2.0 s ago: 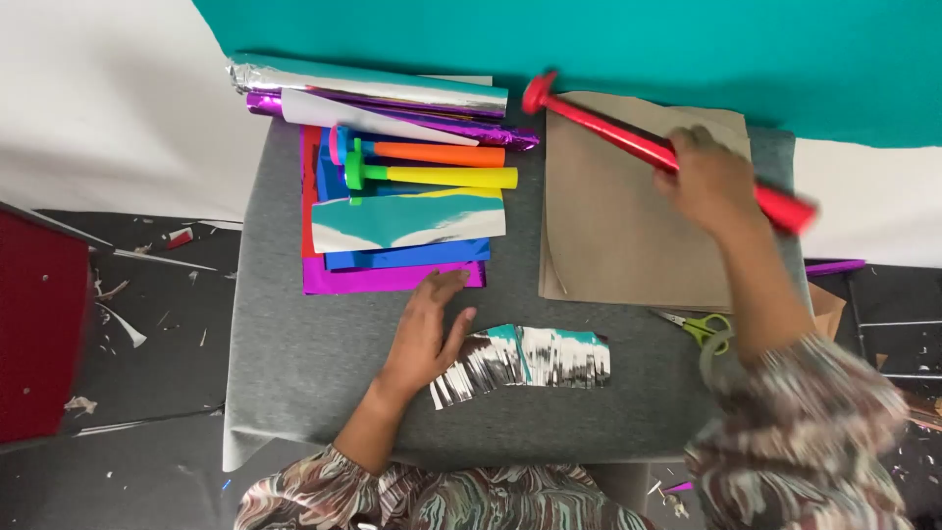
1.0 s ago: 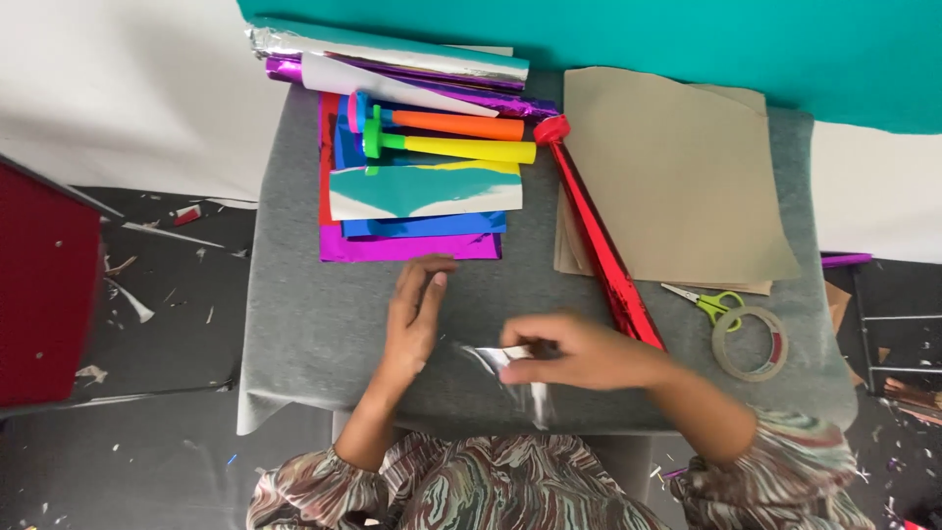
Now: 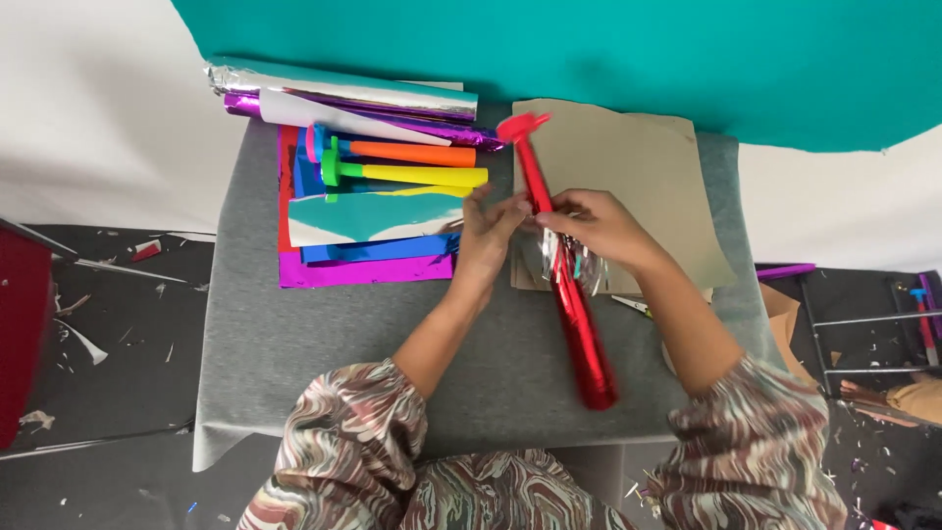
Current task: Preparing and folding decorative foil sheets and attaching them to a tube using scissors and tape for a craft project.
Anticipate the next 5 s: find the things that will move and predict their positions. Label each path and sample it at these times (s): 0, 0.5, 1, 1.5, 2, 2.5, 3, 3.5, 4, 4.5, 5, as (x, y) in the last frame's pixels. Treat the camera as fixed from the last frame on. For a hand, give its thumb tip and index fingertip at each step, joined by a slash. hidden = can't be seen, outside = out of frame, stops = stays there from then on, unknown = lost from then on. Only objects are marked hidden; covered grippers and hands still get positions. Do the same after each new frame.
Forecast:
red foil party horn: (562, 272) (550, 282) (591, 297) (609, 265) (600, 278) (562, 305) (586, 318) (663, 325) (709, 326) (772, 299) (765, 295)
fringed silver foil strip: (568, 258) (557, 298) (554, 311) (558, 290) (554, 303) (560, 353) (544, 360) (544, 358) (534, 321) (549, 297) (537, 276)
left hand: (530, 201)/(490, 181) (544, 256)/(518, 147) (561, 277)/(537, 162) (560, 330)/(553, 303) (552, 324)/(549, 267) (519, 325)/(526, 273) (512, 330)/(520, 258) (509, 302)/(532, 263) (511, 270)/(524, 232) (566, 270)/(555, 220) (534, 256)/(555, 195)
right hand: (542, 222)/(544, 211) (555, 264)/(551, 241) (577, 292)/(567, 257) (567, 294)/(584, 265) (534, 324)/(576, 275) (582, 299)/(580, 279) (544, 305)/(554, 274) (536, 307)/(556, 217) (540, 279)/(554, 228) (550, 256)/(603, 218) (563, 248)/(599, 203)

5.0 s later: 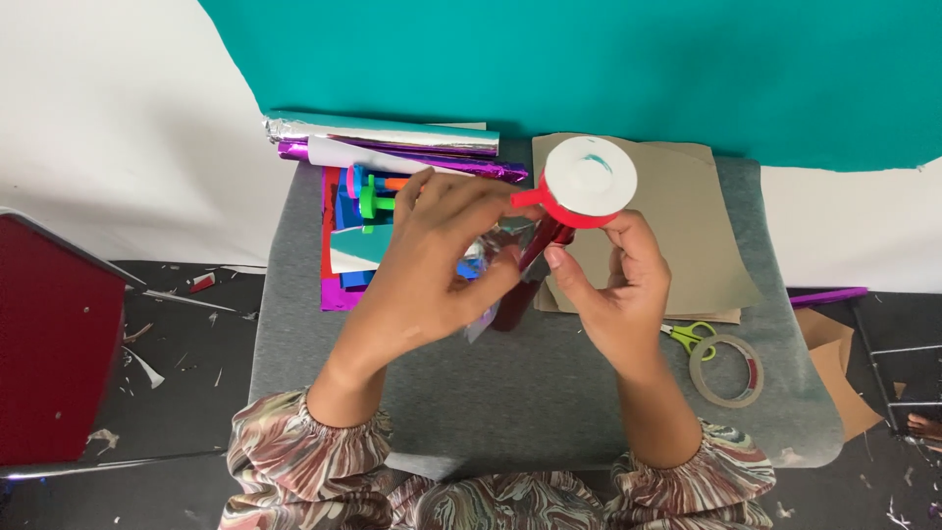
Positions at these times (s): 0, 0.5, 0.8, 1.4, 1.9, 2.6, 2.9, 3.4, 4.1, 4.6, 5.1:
red foil party horn: (548, 243) (533, 229) (540, 222) (541, 224) (526, 269) (562, 285) (536, 239) (456, 267) (488, 260) (501, 246) (501, 242)
fringed silver foil strip: (493, 272) (505, 305) (515, 291) (515, 284) (485, 304) (509, 322) (507, 291) (490, 281) (436, 298) (464, 276) (468, 271)
left hand: (513, 264)/(530, 211) (539, 247)/(519, 186) (551, 248)/(519, 207) (542, 252)/(544, 195) (506, 294)/(522, 227) (538, 314)/(560, 256) (535, 272)/(541, 213) (469, 293)/(442, 239) (414, 336)/(365, 317) (454, 297)/(429, 294) (460, 296)/(435, 289)
right hand: (550, 260)/(578, 218) (535, 252)/(558, 208) (543, 245)/(565, 202) (581, 235)/(601, 195) (580, 202)/(553, 188) (629, 216)/(638, 208) (654, 253)/(688, 204) (491, 337)/(531, 307) (474, 391)/(485, 378) (468, 307)/(473, 297) (461, 300)/(510, 264)

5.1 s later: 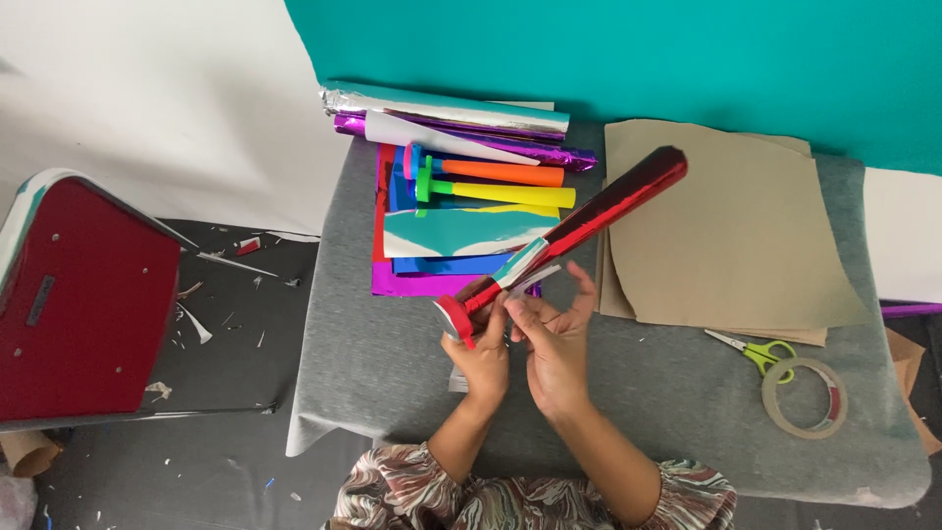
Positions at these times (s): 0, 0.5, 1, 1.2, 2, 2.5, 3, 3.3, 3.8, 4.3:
red foil party horn: (562, 238) (562, 234) (570, 203) (579, 188) (674, 180) (514, 184) (503, 201) (507, 209) (503, 221) (511, 200)
fringed silver foil strip: (523, 268) (520, 267) (531, 246) (550, 252) (620, 259) (579, 275) (562, 284) (554, 290) (546, 298) (560, 282)
left hand: (513, 296)/(485, 286) (506, 299)/(478, 291) (518, 290)/(481, 273) (531, 299)/(500, 294) (565, 313)/(605, 301) (575, 292)/(560, 272) (569, 290)/(555, 278) (562, 294)/(549, 280) (539, 312)/(500, 290) (563, 321)/(557, 296)
right hand: (515, 302)/(570, 263) (526, 299)/(543, 279) (589, 332)/(601, 315) (591, 348)/(673, 251) (616, 296)/(738, 239) (576, 309)/(667, 242) (583, 309)/(638, 248) (580, 309)/(637, 251) (581, 313)/(623, 246) (585, 309)/(631, 250)

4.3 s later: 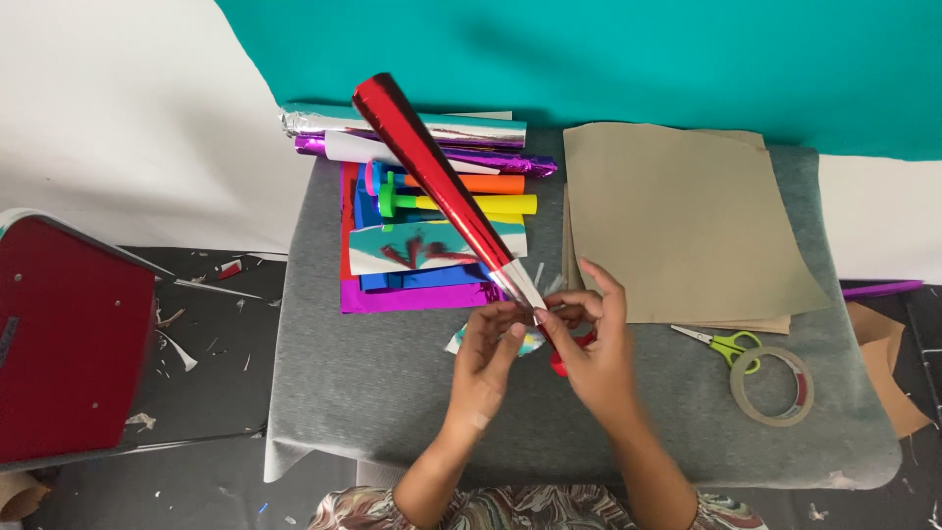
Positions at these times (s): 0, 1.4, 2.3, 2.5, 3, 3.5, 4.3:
red foil party horn: (462, 216) (444, 210) (434, 204) (432, 203) (393, 215) (389, 212) (377, 224)
fringed silver foil strip: (515, 294) (503, 298) (498, 302) (499, 303) (491, 314) stops
left hand: (521, 333)/(515, 307) (528, 331)/(509, 310) (511, 340)/(494, 314) (513, 341)/(496, 315) (514, 349)/(489, 324) (505, 345)/(483, 322) (503, 349)/(482, 319)
right hand: (540, 320)/(581, 260) (527, 327)/(601, 262) (530, 330)/(524, 331) (524, 332)/(523, 333) (518, 340)/(526, 324) (504, 338)/(520, 332) (502, 341)/(511, 301)

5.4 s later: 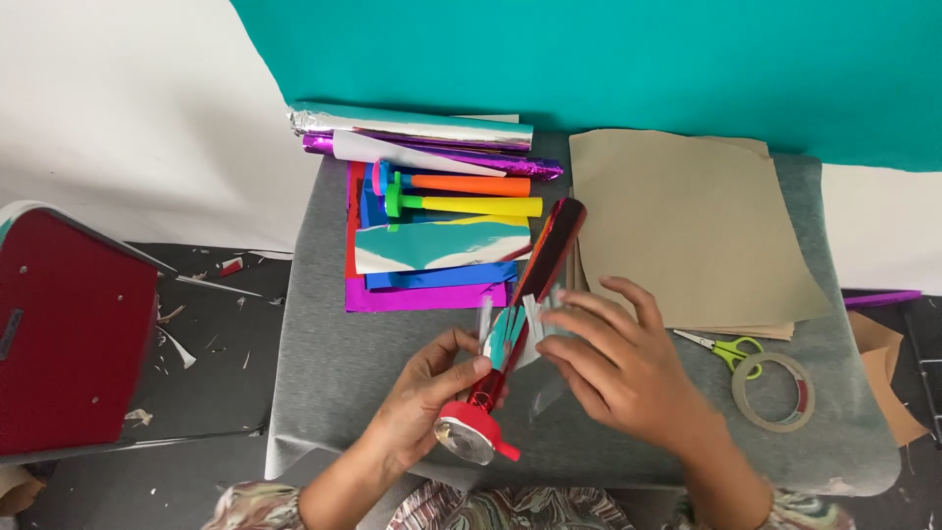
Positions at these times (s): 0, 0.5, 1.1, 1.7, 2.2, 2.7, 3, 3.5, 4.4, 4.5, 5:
red foil party horn: (515, 321) (503, 298) (493, 292) (518, 290) (537, 311) (521, 287) (516, 276) (540, 292) stops
fringed silver foil strip: (518, 331) (498, 317) (574, 279) (582, 279) (631, 276) (588, 301) (553, 297) (561, 263) (551, 255) stops
left hand: (482, 368)/(480, 356) (427, 324)/(461, 311) (524, 246)/(514, 216) (520, 239)/(552, 194) (564, 296)/(571, 230) (533, 248)/(557, 211) (522, 228)/(551, 208) (561, 201)/(563, 159) (547, 174)/(565, 158) (548, 176)/(567, 157) (488, 251)/(498, 206)
right hand: (554, 353)/(546, 344) (516, 319)/(509, 307) (603, 265)/(603, 237) (593, 253)/(593, 238) (610, 254)/(602, 220) (580, 271)/(570, 241) (558, 270)/(544, 236) (556, 220)/(551, 208) (564, 217)/(549, 205) (564, 223)/(548, 208) (562, 211)/(557, 205)

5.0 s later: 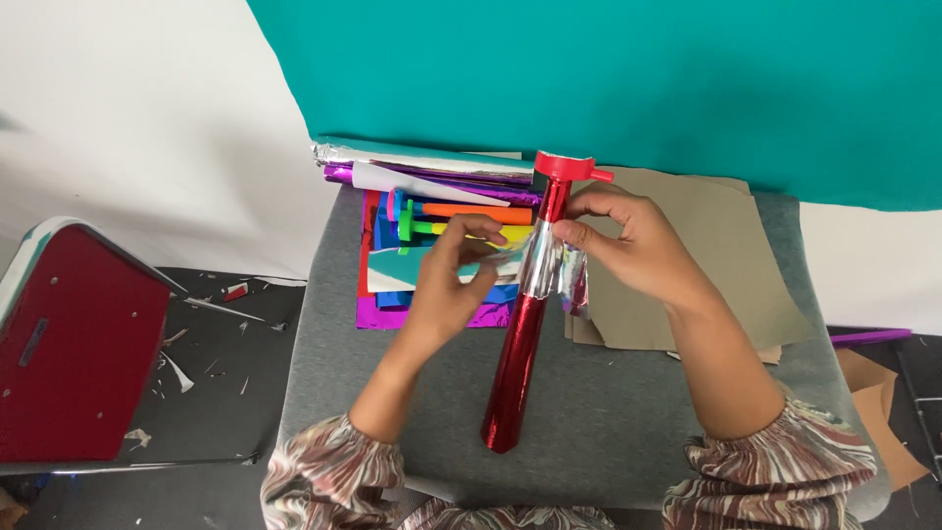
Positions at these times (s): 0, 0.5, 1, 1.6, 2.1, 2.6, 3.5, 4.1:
red foil party horn: (530, 302) (519, 307) (510, 311) (505, 309) (514, 308) (516, 307) (519, 295) (501, 292)
fringed silver foil strip: (548, 268) (543, 278) (531, 272) (521, 279) (547, 296) (529, 284) (525, 292) (501, 298)
left hand: (490, 267)/(500, 225) (550, 215)/(543, 199) (530, 213)/(536, 212) (517, 215)/(537, 205) (532, 210)/(546, 193) (530, 218)/(555, 197) (559, 247)/(550, 212) (512, 240)/(535, 216)
right hand: (555, 230)/(552, 227) (543, 238)/(545, 230) (563, 235)/(566, 239) (541, 233)/(545, 229) (564, 273)/(563, 287) (564, 246)/(564, 243) (548, 253)/(557, 242) (538, 241)/(530, 232)

